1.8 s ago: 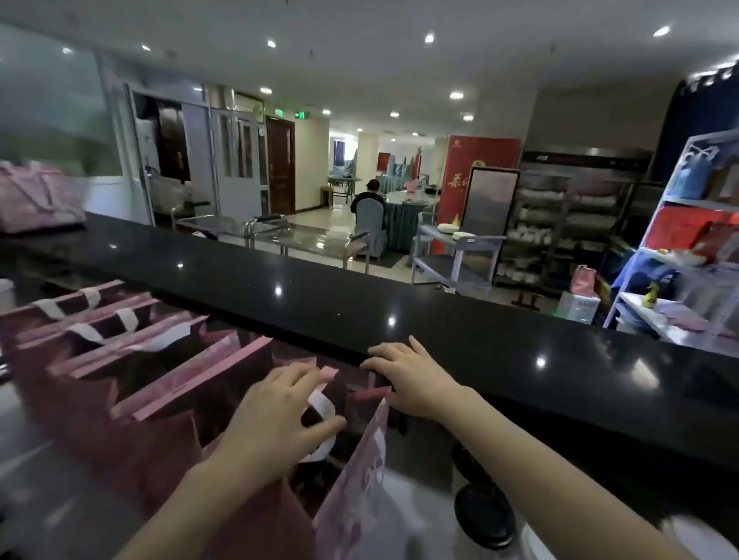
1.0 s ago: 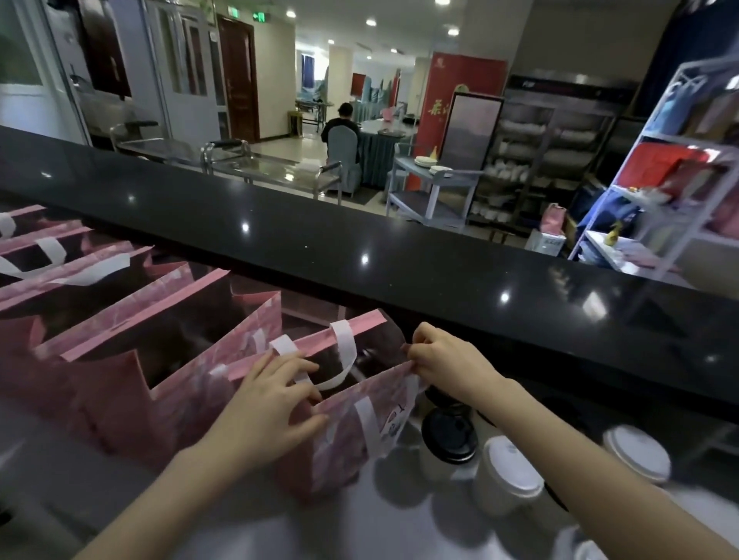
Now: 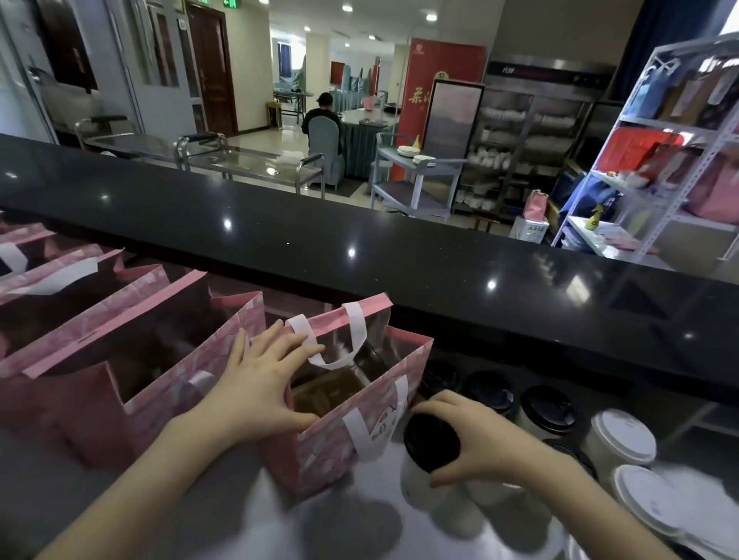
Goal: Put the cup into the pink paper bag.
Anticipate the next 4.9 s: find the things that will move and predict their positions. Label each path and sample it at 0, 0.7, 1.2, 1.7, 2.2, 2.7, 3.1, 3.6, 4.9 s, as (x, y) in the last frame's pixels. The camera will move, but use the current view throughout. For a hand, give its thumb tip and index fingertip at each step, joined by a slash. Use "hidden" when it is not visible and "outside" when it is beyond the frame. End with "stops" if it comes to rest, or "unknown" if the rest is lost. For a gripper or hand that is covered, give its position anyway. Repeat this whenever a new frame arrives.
pink paper bag with white handles: (344, 398) (322, 421) (344, 464) (350, 451) (350, 455) (349, 461) (334, 445) (328, 439) (365, 443)
paper cup with black lid: (431, 455) (363, 416) (354, 468) (317, 447) (319, 471) (306, 460) (300, 460) (305, 466) (339, 441)
left hand: (316, 417)/(324, 340) (294, 441)/(300, 360) (277, 450)/(318, 361) (287, 487)/(318, 383) (298, 442)/(335, 364) (283, 493)/(325, 377) (281, 471)/(319, 378) (278, 482)/(305, 370) (360, 387)/(376, 339)
right hand: (428, 484)/(407, 407) (358, 442)/(349, 368) (357, 498)/(335, 417) (323, 466)/(312, 394) (325, 494)/(310, 426) (312, 492)/(304, 411) (316, 481)/(290, 417) (330, 474)/(291, 430) (465, 368)/(459, 349)

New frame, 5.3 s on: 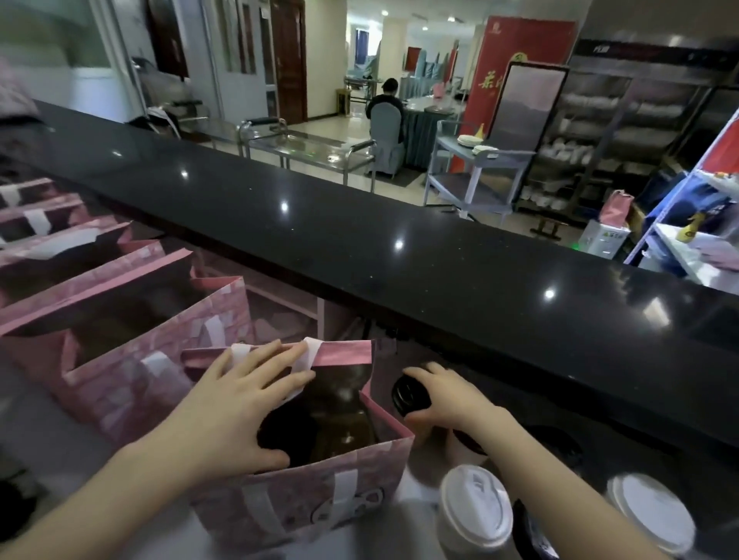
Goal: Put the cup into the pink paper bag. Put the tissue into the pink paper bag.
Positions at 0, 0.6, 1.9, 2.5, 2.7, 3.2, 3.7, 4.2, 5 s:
pink paper bag with white handles: (303, 450) (318, 439) (335, 441) (333, 439) (337, 442) (334, 428) (342, 437) (331, 417) (306, 416)
paper cup with black lid: (412, 401) (424, 332) (354, 434) (333, 435) (332, 437) (300, 430) (330, 422) (330, 422) hidden
left hand: (294, 456)/(317, 364) (303, 453)/(316, 355) (273, 512)/(306, 378) (265, 527)/(302, 383) (270, 515)/(302, 380) (272, 465)/(307, 358) (256, 468)/(297, 369) (327, 442)/(330, 385) outside
right hand: (408, 419)/(404, 365) (424, 371)/(404, 286) (353, 463)/(341, 392) (335, 460)/(326, 399) (342, 468)/(330, 402) (301, 461)/(311, 397) (354, 476)/(358, 440) (414, 411)/(400, 393) outside

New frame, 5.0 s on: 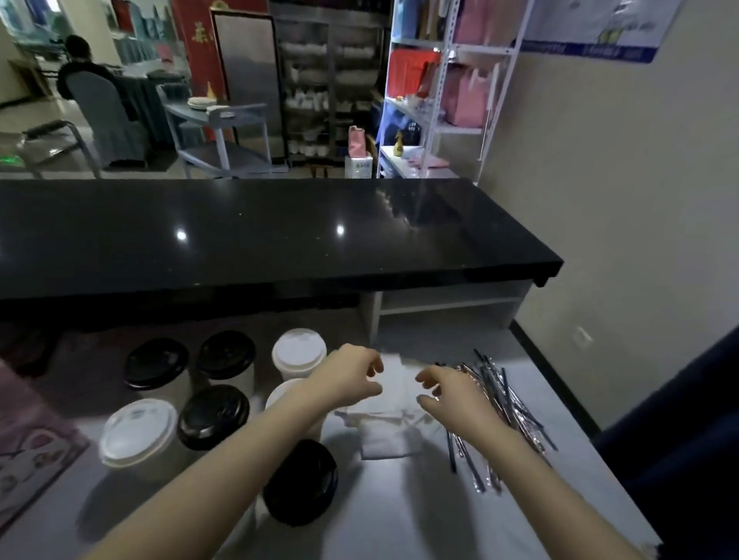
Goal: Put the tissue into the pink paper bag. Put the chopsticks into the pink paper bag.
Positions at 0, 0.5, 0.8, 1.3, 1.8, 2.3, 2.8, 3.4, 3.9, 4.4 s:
pink paper bag with white handles: (29, 456) (29, 456) (29, 456) (29, 456) (29, 456) outside outside outside stops
white tissue: (387, 387) (396, 388) (389, 388) (317, 312) outside outside outside stops
left hand: (381, 383)/(381, 369) (379, 364)/(387, 356) (385, 372)/(385, 364) (314, 321)/(306, 320) outside outside outside (159, 346)/(166, 337) (451, 386)/(455, 381) (463, 397)/(469, 378)
right hand: (418, 397)/(415, 379) (394, 393)/(403, 372) (393, 385)/(401, 384) (332, 318)/(327, 309) outside outside outside (287, 336)/(281, 331) (483, 409)/(491, 399) (504, 429)/(499, 426)

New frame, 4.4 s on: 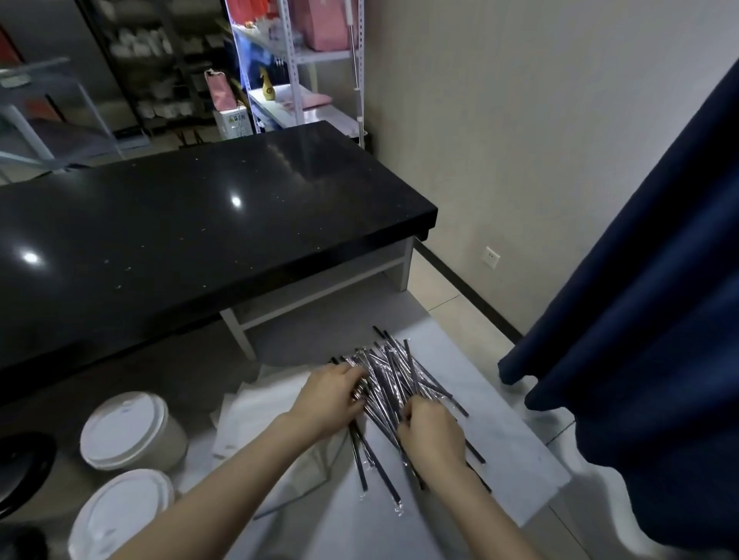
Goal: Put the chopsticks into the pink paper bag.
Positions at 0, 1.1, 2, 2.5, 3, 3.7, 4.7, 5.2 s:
wrapped black chopsticks: (385, 402) outside hidden hidden hidden hidden hidden hidden
left hand: (362, 396)/(368, 369) outside unknown
right hand: (411, 418)/(407, 413) outside outside outside outside outside outside outside

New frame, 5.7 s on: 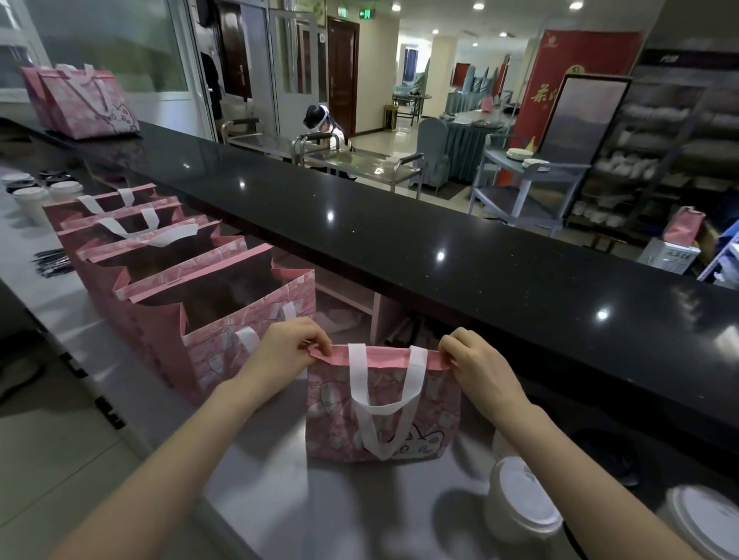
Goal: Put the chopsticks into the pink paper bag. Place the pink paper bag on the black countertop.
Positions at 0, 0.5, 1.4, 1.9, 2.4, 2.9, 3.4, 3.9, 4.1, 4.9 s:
pink paper bag with white handles: (383, 403) (383, 403) (382, 415) (373, 408) (373, 424) (373, 449) (357, 460) (348, 514) (347, 516) (560, 301)
left hand: (315, 354)/(327, 355) (332, 360)/(339, 350) (373, 356)/(377, 352) (313, 370)/(320, 359) (322, 375)/(312, 383) (346, 441)/(340, 438) (308, 552)/(317, 461) outside/(290, 533) outside/(296, 554) (511, 382)/(503, 300)
right hand: (448, 363)/(447, 360) (441, 359)/(439, 348) (397, 358)/(390, 357) (443, 367)/(432, 353) (440, 343)/(428, 334) (417, 453)/(424, 416) outside/(393, 495) outside outside (569, 409)/(632, 345)

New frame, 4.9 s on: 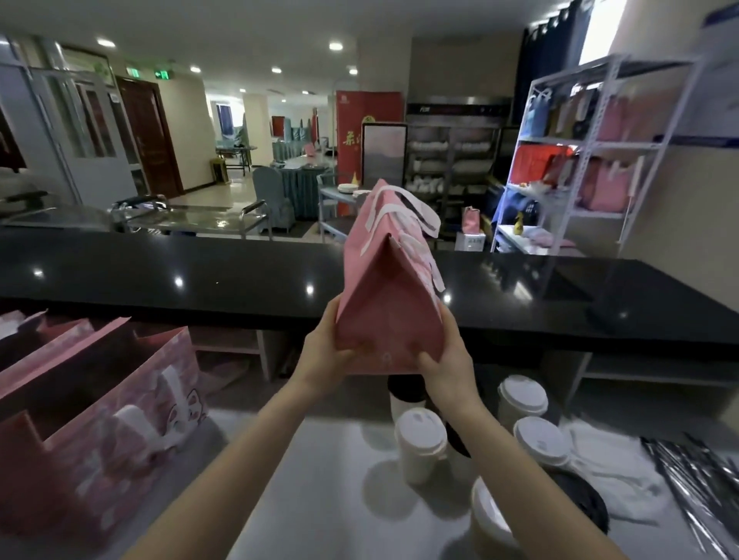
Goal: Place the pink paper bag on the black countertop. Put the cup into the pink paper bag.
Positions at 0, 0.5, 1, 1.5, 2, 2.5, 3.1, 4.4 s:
pink paper bag with white handles: (390, 283) (399, 259) (398, 249) stops
pink paper bag with white handles: (98, 427) (98, 427) (98, 427) (98, 427) (107, 417) (136, 417) (278, 389) (284, 399)
white cup with white lid: (420, 442) (420, 442) (420, 442) (420, 442) (420, 442) (420, 442) (420, 442) (304, 344)
left hand: (376, 347)/(354, 293) (384, 294)/(372, 259) (381, 288)/(369, 260) (264, 349)/(269, 339) (97, 425)/(85, 402) (93, 438)/(95, 430) (221, 386)/(227, 380) (263, 423)/(256, 335)
right hand: (414, 349)/(432, 295) (420, 308)/(428, 270) (417, 291)/(425, 260) (323, 326)/(311, 307) (150, 381)/(121, 366) (178, 378)/(175, 383) (304, 372)/(300, 373) (283, 357)/(269, 297)

